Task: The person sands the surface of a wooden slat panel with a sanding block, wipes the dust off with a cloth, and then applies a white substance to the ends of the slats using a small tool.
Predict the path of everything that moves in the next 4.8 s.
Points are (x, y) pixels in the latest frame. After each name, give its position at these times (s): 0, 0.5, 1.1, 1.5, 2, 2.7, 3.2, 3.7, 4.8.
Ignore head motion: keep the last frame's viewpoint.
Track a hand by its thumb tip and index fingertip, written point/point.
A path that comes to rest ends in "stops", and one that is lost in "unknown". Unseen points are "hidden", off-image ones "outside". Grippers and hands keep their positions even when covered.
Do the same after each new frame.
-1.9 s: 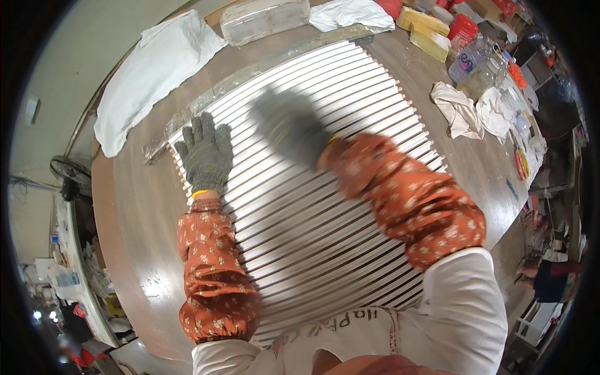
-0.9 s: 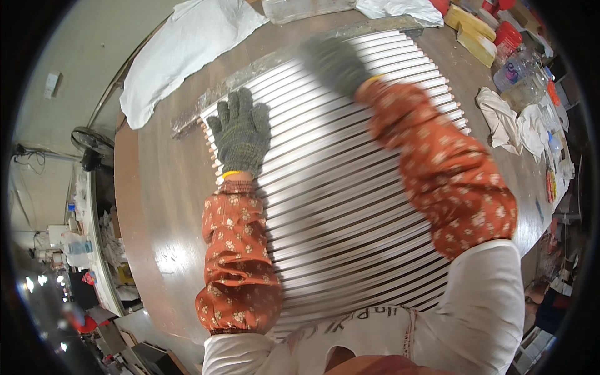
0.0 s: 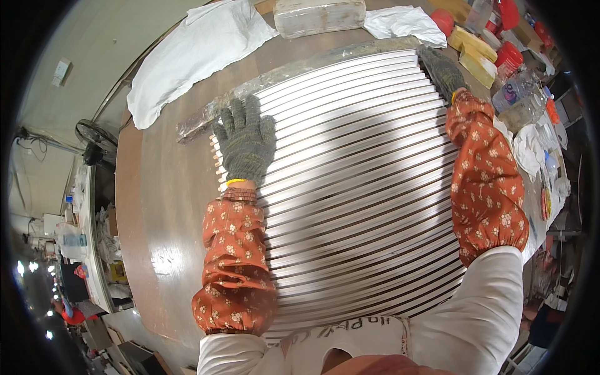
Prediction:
gray sanding block: (429, 64) (429, 59) (423, 64) (406, 62) (369, 58) (324, 104) (330, 86) (270, 89) (244, 91)
left hand: (268, 121)/(250, 99) (278, 115)/(258, 89) (277, 102)/(264, 81) unknown
right hand: (417, 48)/(417, 62) (418, 52)/(422, 48) (399, 61)/(400, 50) (390, 60)/(389, 50) (351, 58)/(354, 49) (355, 67)/(361, 48) (351, 73)/(346, 52) (358, 69)/(357, 49) (350, 69)/(350, 49)

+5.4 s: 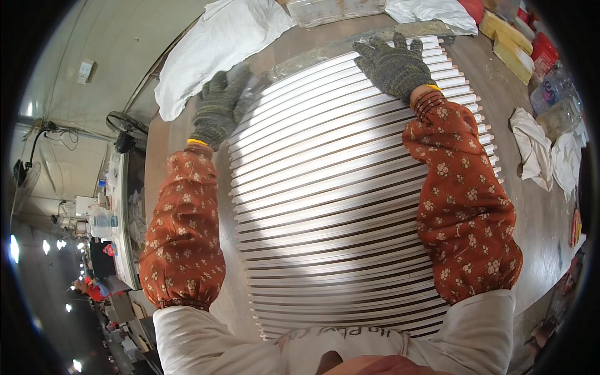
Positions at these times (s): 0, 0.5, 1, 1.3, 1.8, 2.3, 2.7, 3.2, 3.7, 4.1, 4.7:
gray sanding block: (236, 90) (320, 114) (327, 138) stops
long white slat: (330, 62) (330, 62) (330, 62) (330, 62) (326, 69) (319, 68) (317, 72) (317, 69) (313, 71) (310, 73) (306, 75)
left hand: (252, 98)/(247, 69) (337, 138)/(323, 98) (263, 98)/(256, 84) (265, 99)/(256, 93) (264, 96)/(257, 97) (257, 99)/(253, 96) (256, 104)/(253, 100) (250, 98)/(237, 92) (239, 97)/(233, 91) stops
right hand: (360, 63)/(360, 42) (366, 65)/(364, 47) (366, 54)/(372, 48) (361, 53)/(371, 49) (363, 57)/(366, 50) (355, 54)/(365, 50) (354, 59)/(361, 51) (351, 50)/(362, 32) (351, 52)/(365, 37) (355, 50)/(369, 37) (358, 45)/(373, 35)

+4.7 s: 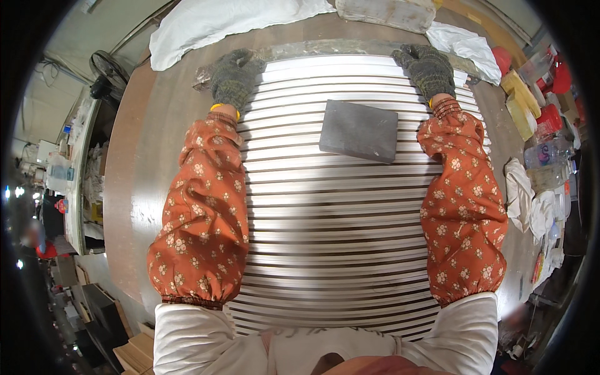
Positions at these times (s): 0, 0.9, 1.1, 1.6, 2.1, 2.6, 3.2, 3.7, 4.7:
gray sanding block: (359, 131) (356, 138) (351, 136) (360, 146) (270, 87) (248, 85) (361, 112) (282, 99) (283, 118)
long white slat: (337, 62) (358, 59) stops
left hand: (260, 63)/(247, 55) (258, 51)/(244, 42) (279, 62)/(263, 42) (350, 173)/(355, 122) (299, 95)/(288, 67) (289, 85)/(287, 61) (364, 122)/(368, 89) (295, 104)/(287, 72) (306, 128)/(308, 93)
right hand: (395, 54)/(409, 50) (340, 153)/(333, 106) (339, 151)/(333, 105) (383, 85)/(388, 55) (382, 79)/(383, 57) (384, 77)/(385, 53) (390, 68)/(394, 63) (390, 93)/(395, 68) (399, 114)/(402, 84)

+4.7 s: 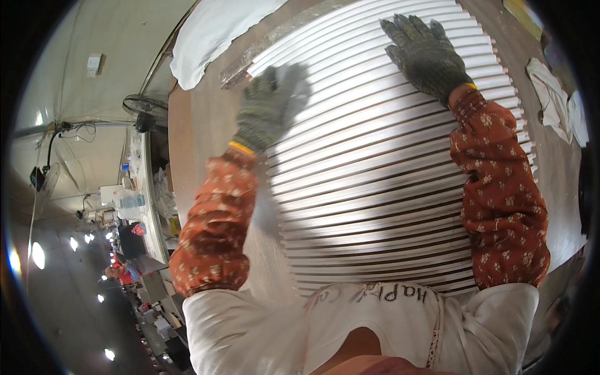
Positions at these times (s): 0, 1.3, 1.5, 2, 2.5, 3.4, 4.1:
gray sanding block: (289, 86) (261, 98) (351, 62) (335, 77) (297, 106) (351, 117) (257, 164)
left hand: (313, 88)/(305, 59) (278, 103)/(272, 67) (366, 73)/(358, 38) (335, 86)/(339, 57) (315, 120)/(300, 83) (339, 122)/(324, 93) (277, 157)/(246, 135)
right hand: (397, 46)/(386, 18) (390, 45)/(390, 20) (389, 45)/(388, 20) (390, 46)/(384, 18) (390, 47)/(383, 19) (388, 43)/(381, 16) (381, 42)/(383, 15)

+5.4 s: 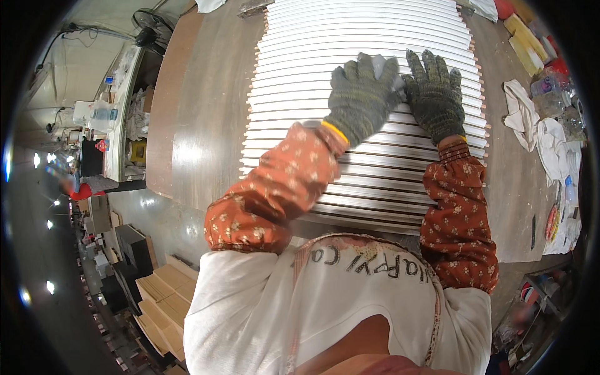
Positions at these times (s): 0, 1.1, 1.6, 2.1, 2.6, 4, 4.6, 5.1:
gray sanding block: (381, 77) (262, 90) (239, 116) (278, 119) (280, 112) (259, 117) (356, 143) (303, 135)
left hand: (377, 80)/(371, 49) (286, 82)/(268, 69) (245, 108)/(231, 93) (295, 119)/(261, 96) (298, 113)/(267, 91) (285, 108)/(259, 93) (347, 142)/(331, 116) (315, 138)/(295, 115)
right hand: (408, 78)/(413, 53) (408, 73)/(413, 46) (410, 74)/(413, 47) (411, 72)/(415, 46) (393, 139)/(396, 104) (395, 131)/(393, 102) stops

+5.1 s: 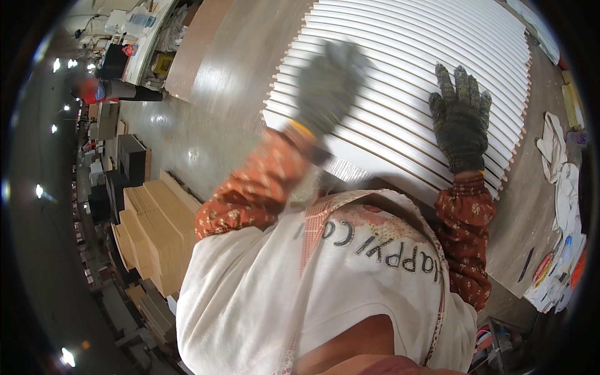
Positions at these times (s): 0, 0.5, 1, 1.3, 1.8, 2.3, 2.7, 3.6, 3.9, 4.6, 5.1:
gray sanding block: (345, 64) (306, 81) (320, 82) (328, 83) (291, 77) (271, 95) (249, 93) (313, 101) (272, 93) (398, 70) (460, 67)
left hand: (356, 72)/(344, 44) (324, 94)/(296, 63) (348, 95)/(327, 68) (344, 93)/(327, 75) (319, 73)/(295, 58) (291, 90)/(262, 75) (248, 102)/(237, 93) (335, 103)/(298, 79) (290, 93)/(259, 78) (420, 118)/(406, 75) (443, 117)/(447, 106)
right hand: (434, 95)/(440, 67) (435, 92)/(444, 63) (402, 169)/(428, 117) (395, 172)/(434, 112) (392, 178)/(437, 111) (391, 175)/(430, 111) (400, 171)/(426, 113) (397, 165)/(404, 116) (400, 160)/(404, 107) (406, 85)/(403, 39) (439, 55)/(441, 24)

